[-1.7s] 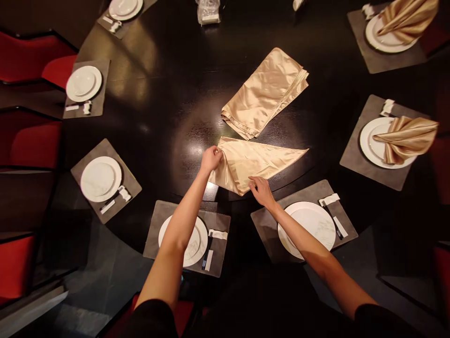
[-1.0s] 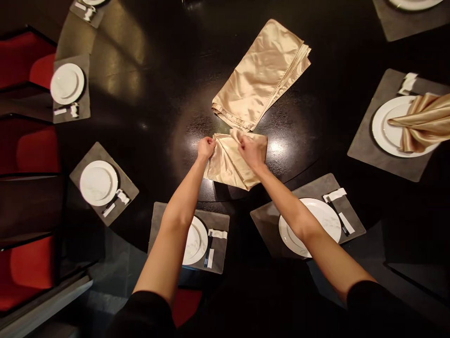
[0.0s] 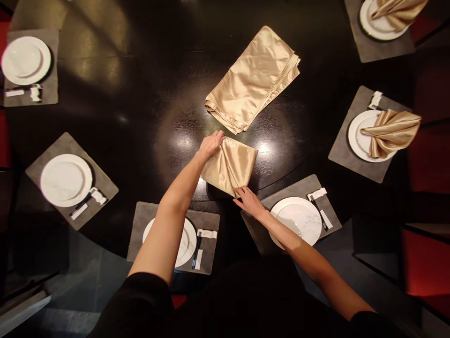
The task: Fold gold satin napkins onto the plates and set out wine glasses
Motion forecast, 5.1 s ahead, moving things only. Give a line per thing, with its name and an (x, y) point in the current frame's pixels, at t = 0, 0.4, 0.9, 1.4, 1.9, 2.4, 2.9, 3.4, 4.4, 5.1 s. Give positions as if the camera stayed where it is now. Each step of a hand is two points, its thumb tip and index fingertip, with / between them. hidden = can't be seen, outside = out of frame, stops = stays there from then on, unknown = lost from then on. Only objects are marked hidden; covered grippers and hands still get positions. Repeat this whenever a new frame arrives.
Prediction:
gold satin napkin: (231, 166) (230, 167) (232, 174) (233, 173) (236, 176) (235, 174) (237, 174) (235, 174) (236, 172) (238, 180)
left hand: (225, 137)/(223, 135) (201, 185)/(209, 178) (207, 188)/(212, 184) (205, 186)/(208, 184) (211, 189)/(213, 184) (222, 172)/(223, 170) (225, 179)/(227, 180) (226, 180)/(217, 172) (240, 187)/(242, 181) (240, 192)/(236, 189)
right hand: (236, 198)/(233, 191) (256, 174)/(248, 171) (258, 173)/(254, 174) (263, 176)/(259, 172) (263, 177)/(262, 175) (246, 169)/(245, 168) (247, 176)/(248, 175) (246, 176)/(250, 170) (251, 179)/(250, 176) (240, 194)/(232, 190)

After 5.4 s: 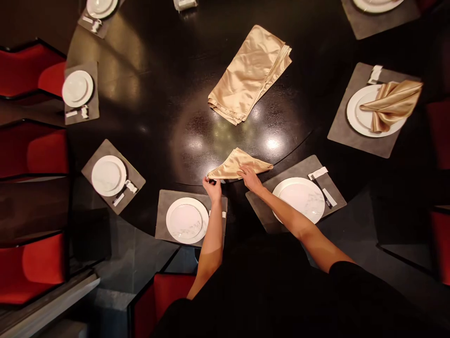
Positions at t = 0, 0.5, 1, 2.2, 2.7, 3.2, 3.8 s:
gold satin napkin: (238, 164) (245, 163) (242, 163) (246, 165) (246, 177) (245, 202) (275, 264)
left hand: (219, 179)/(211, 177) (237, 175)/(239, 175) (239, 179)/(246, 175) (246, 173)/(246, 173) (254, 182)/(249, 184) (257, 205)/(256, 210) (262, 263)/(251, 241)
right hand: (244, 175)/(236, 173) (249, 176)/(244, 165) (251, 166)/(251, 165) (248, 178)/(247, 177) (256, 176)/(258, 175) (258, 200)/(258, 204) (295, 264)/(291, 250)

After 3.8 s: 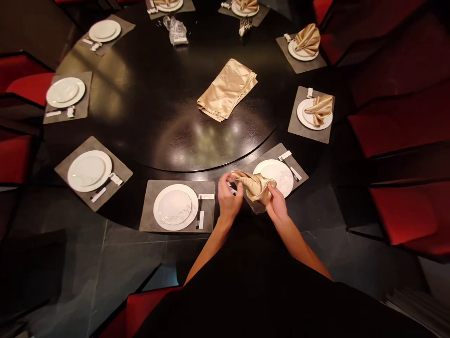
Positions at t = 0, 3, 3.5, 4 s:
gold satin napkin: (254, 186) (323, 184) (314, 177) (307, 172)
right hand: (267, 182)/(265, 179) (308, 184)/(301, 177) unknown

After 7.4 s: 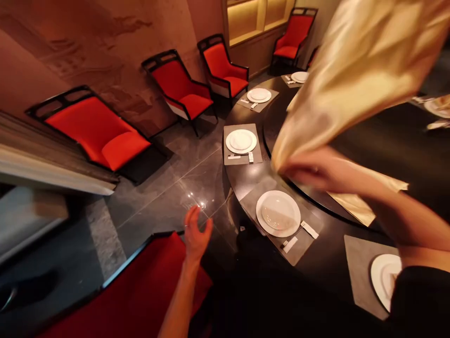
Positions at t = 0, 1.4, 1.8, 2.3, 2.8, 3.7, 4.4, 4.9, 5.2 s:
gold satin napkin: (359, 75) (277, 125) (279, 142) (294, 119) (270, 124) (290, 134) (282, 138) (301, 155) (297, 151)
left hand: (214, 223)/(207, 215) (255, 138)/(256, 139) (253, 146)/(252, 148) (266, 121)/(272, 123) (260, 138)/(262, 138) (261, 131)/(260, 132) (251, 127)/(251, 127) (271, 129)/(272, 131) (266, 129)/(266, 129)
right hand: (289, 177)/(284, 178) (292, 126)/(290, 129) (296, 157)/(300, 158) (299, 120)/(298, 120) (290, 104)/(284, 101) (316, 134)/(320, 131) (315, 163)/(315, 167) (328, 194)/(327, 204) (316, 187)/(317, 196)

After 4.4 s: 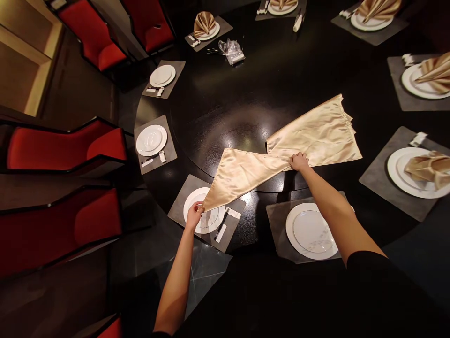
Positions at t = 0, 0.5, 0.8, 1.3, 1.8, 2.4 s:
gold satin napkin: (240, 174) (274, 170) (265, 168) (264, 167) (265, 164) (264, 163)
left hand: (205, 207)/(203, 203) (223, 180)/(224, 178) (215, 181)/(215, 180) (237, 187)/(242, 185) (219, 177)/(220, 175) (241, 178)/(246, 177)
right hand: (289, 160)/(291, 160) (332, 177)/(339, 183) (318, 181)/(325, 186) (297, 189)/(292, 185) (315, 176)/(313, 175) (293, 176)/(294, 171)

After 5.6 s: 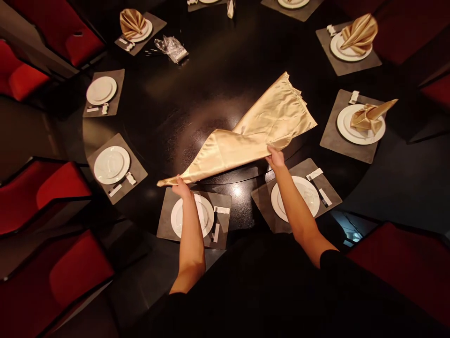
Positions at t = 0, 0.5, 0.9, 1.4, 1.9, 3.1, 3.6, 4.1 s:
gold satin napkin: (224, 154) (233, 161) (227, 162) (229, 154) (230, 157) (234, 159) (235, 160) (236, 163)
left hand: (178, 177)/(179, 175) (250, 171)/(248, 163) (224, 180)/(219, 177) (238, 182)/(239, 177) (237, 178)/(239, 176) (244, 177)/(245, 175) stops
right hand: (267, 146)/(268, 146) (257, 159)/(259, 157) (247, 156)/(254, 146) (242, 173)/(238, 169) (247, 173)/(243, 170) (250, 174)/(249, 170) stops

